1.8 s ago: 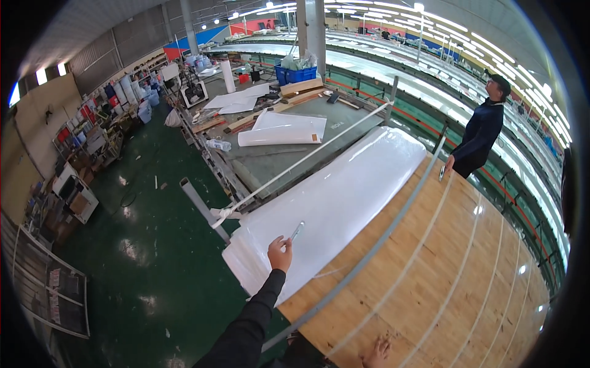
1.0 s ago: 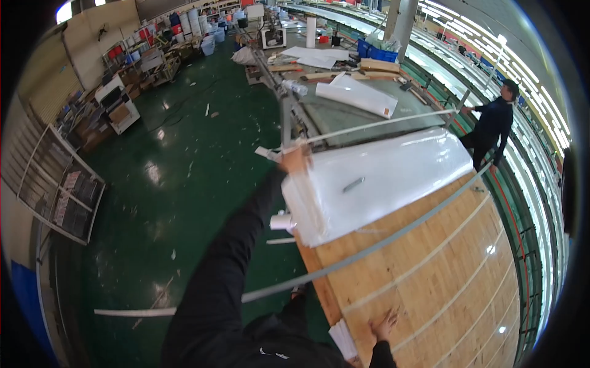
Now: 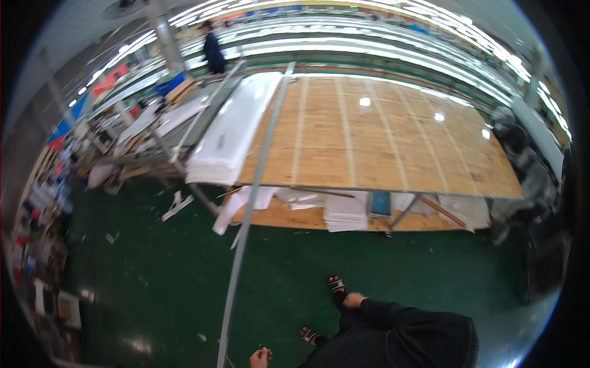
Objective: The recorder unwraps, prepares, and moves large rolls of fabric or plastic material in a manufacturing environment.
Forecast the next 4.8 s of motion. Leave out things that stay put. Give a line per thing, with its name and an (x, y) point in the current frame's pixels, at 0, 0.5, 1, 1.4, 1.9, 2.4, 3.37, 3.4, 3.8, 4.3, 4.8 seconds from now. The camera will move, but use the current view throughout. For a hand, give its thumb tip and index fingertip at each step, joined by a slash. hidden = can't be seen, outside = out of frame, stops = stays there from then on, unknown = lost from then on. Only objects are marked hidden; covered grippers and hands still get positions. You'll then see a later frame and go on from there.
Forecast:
left hand: (268, 349)/(270, 349) (325, 364)/(326, 359) outside outside outside (355, 328)/(349, 327) (271, 298)/(283, 302) (265, 295)/(278, 299) (236, 246)/(244, 262) (243, 243)/(251, 257) (279, 224)/(281, 235)
right hand: (342, 302)/(346, 302) outside/(342, 367) outside outside outside (362, 306)/(361, 309) (325, 225)/(329, 233) (319, 225)/(323, 234) (290, 216)/(291, 220) (268, 190)/(270, 203) (312, 222)/(309, 234)

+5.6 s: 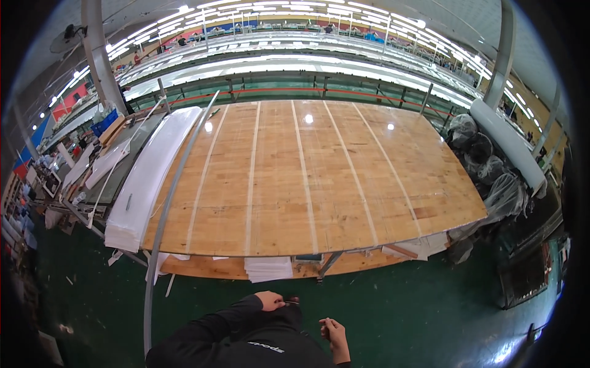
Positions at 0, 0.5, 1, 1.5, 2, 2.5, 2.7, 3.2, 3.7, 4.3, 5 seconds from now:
long wooden pole: hidden hidden (210, 65) (210, 65) (210, 65) (319, 73) (352, 77) (477, 109) (535, 178) (549, 234) (542, 249)
left hand: (286, 303)/(283, 302) (327, 274)/(323, 276) (355, 254)/(351, 256) (368, 182)/(378, 187) (307, 87)/(302, 100) (334, 80)/(338, 85) (364, 89)/(367, 95) (481, 142)/(478, 152) (513, 268)/(510, 271) (499, 245)/(496, 248) (546, 234)/(544, 242)
right hand: (328, 319)/(321, 322) (358, 268)/(353, 272) (385, 241)/(382, 244) (410, 216)/(405, 222) (415, 228)/(410, 232) (428, 247)/(422, 251) (434, 243)/(429, 246) (473, 254)/(466, 254) (528, 230)/(532, 229) (524, 286)/(521, 291) (531, 315)/(533, 314)

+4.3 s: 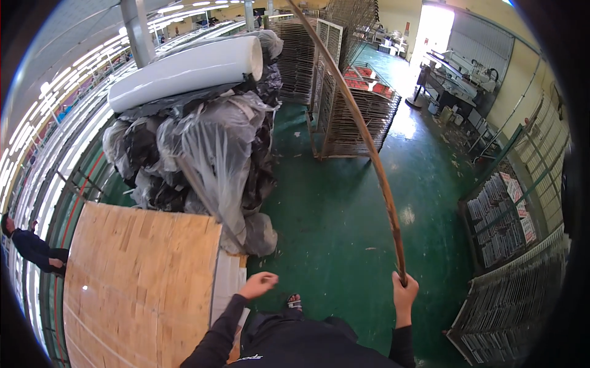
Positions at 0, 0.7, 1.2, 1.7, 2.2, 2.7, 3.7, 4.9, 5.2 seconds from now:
long wooden pole: (355, 110) (354, 110) (332, 100) (329, 97) (333, 74) (331, 49) (319, 56) (289, 42) (281, 45)
left hand: (275, 279)/(276, 277) (340, 92)/(347, 99) (304, 75)/(307, 79) (303, 72)/(307, 75) (309, 68)/(314, 67) (340, 66)/(342, 68) (305, 63)/(308, 64) (309, 124)/(310, 127) (305, 129)/(306, 134)
right hand: (397, 273)/(400, 282) (443, 196)/(448, 196) (433, 143)/(438, 148) (433, 132)/(436, 131) (402, 90)/(405, 87) (350, 73)/(350, 73) (350, 72)/(346, 69) (280, 62)/(279, 62) (272, 62)/(272, 61)

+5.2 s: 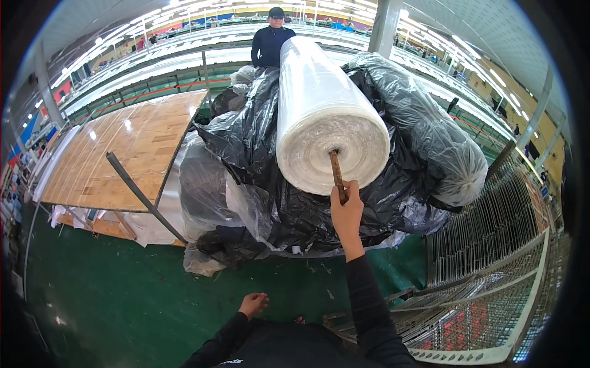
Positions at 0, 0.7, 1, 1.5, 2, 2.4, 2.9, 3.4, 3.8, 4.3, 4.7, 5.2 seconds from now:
long wooden pole: (338, 177) (337, 179) (334, 173) (330, 161) (294, 135) (259, 111) (166, 104) (138, 114) (107, 115) (120, 117) (149, 121) (179, 137)
large roll of clear plastic film: (321, 106) (321, 106) (320, 119) (314, 120) (295, 104) (278, 92) (230, 85) (207, 84) (179, 84) (180, 87) (192, 85) (205, 90)
left hand: (265, 294)/(267, 296) (281, 247)/(282, 244) (333, 197)/(338, 180) (256, 231)/(257, 230) (279, 175)/(257, 144) (229, 140)/(208, 121) (176, 134)/(182, 127) (157, 142)/(166, 135) (134, 134)/(145, 130) (142, 140)/(152, 132) (150, 145)/(160, 133) (152, 118)/(168, 105)
right hand: (336, 189)/(343, 189) (337, 195)/(343, 194) (346, 202)/(345, 190) (364, 183)/(339, 179) unknown

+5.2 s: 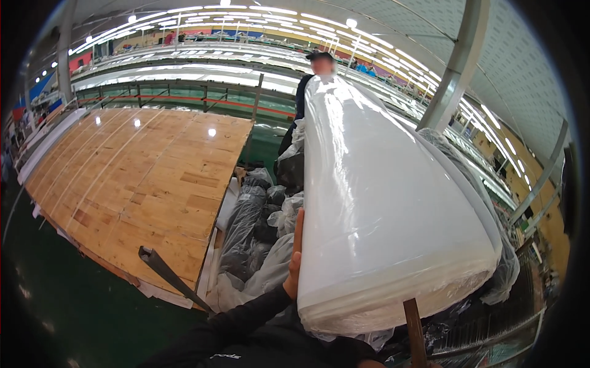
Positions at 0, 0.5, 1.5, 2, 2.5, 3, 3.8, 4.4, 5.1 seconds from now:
long wooden pole: (416, 333) (405, 313) (122, 226) (161, 263) (152, 263) (146, 269) (137, 272) stops
large roll of clear plastic film: (383, 202) (354, 191) (96, 144) (140, 174) (137, 177) (144, 184) (31, 124) stops
left hand: (296, 241)/(310, 205) (271, 175)/(298, 157) (110, 180)/(105, 147) (132, 216)/(123, 178) (120, 211)/(111, 179) (114, 207)/(103, 179) (144, 339)/(145, 340) (131, 333)/(135, 336) (57, 274)/(62, 277)
right hand: outside outside (66, 296)/(72, 293) (137, 320)/(133, 325) (136, 320)/(132, 326) (131, 319)/(126, 319) (134, 337)/(134, 331) (152, 343)/(150, 341) (131, 319)/(136, 327)

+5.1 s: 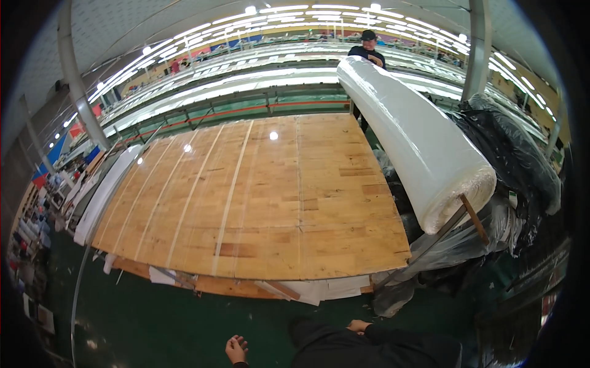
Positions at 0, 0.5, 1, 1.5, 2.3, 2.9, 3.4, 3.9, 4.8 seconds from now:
long grey metal straightedge: (90, 241) (90, 241) (90, 241) (90, 241) (90, 241) (90, 241) (90, 241) (105, 238) (95, 234)
left hand: (232, 337)/(237, 336) (197, 357)/(201, 358) (163, 366)/(166, 366) (101, 320)/(103, 321) (127, 275)/(126, 279) (135, 280)/(140, 283) (99, 255)/(97, 256) (90, 261)/(89, 265) (87, 218)/(85, 217)
right hand: (345, 329)/(352, 333) (251, 301)/(257, 300) (195, 293)/(199, 297) (144, 292)/(148, 296) outside (207, 296)/(210, 298) (148, 249)/(154, 244) (143, 242)/(150, 238) (148, 245)/(155, 241)

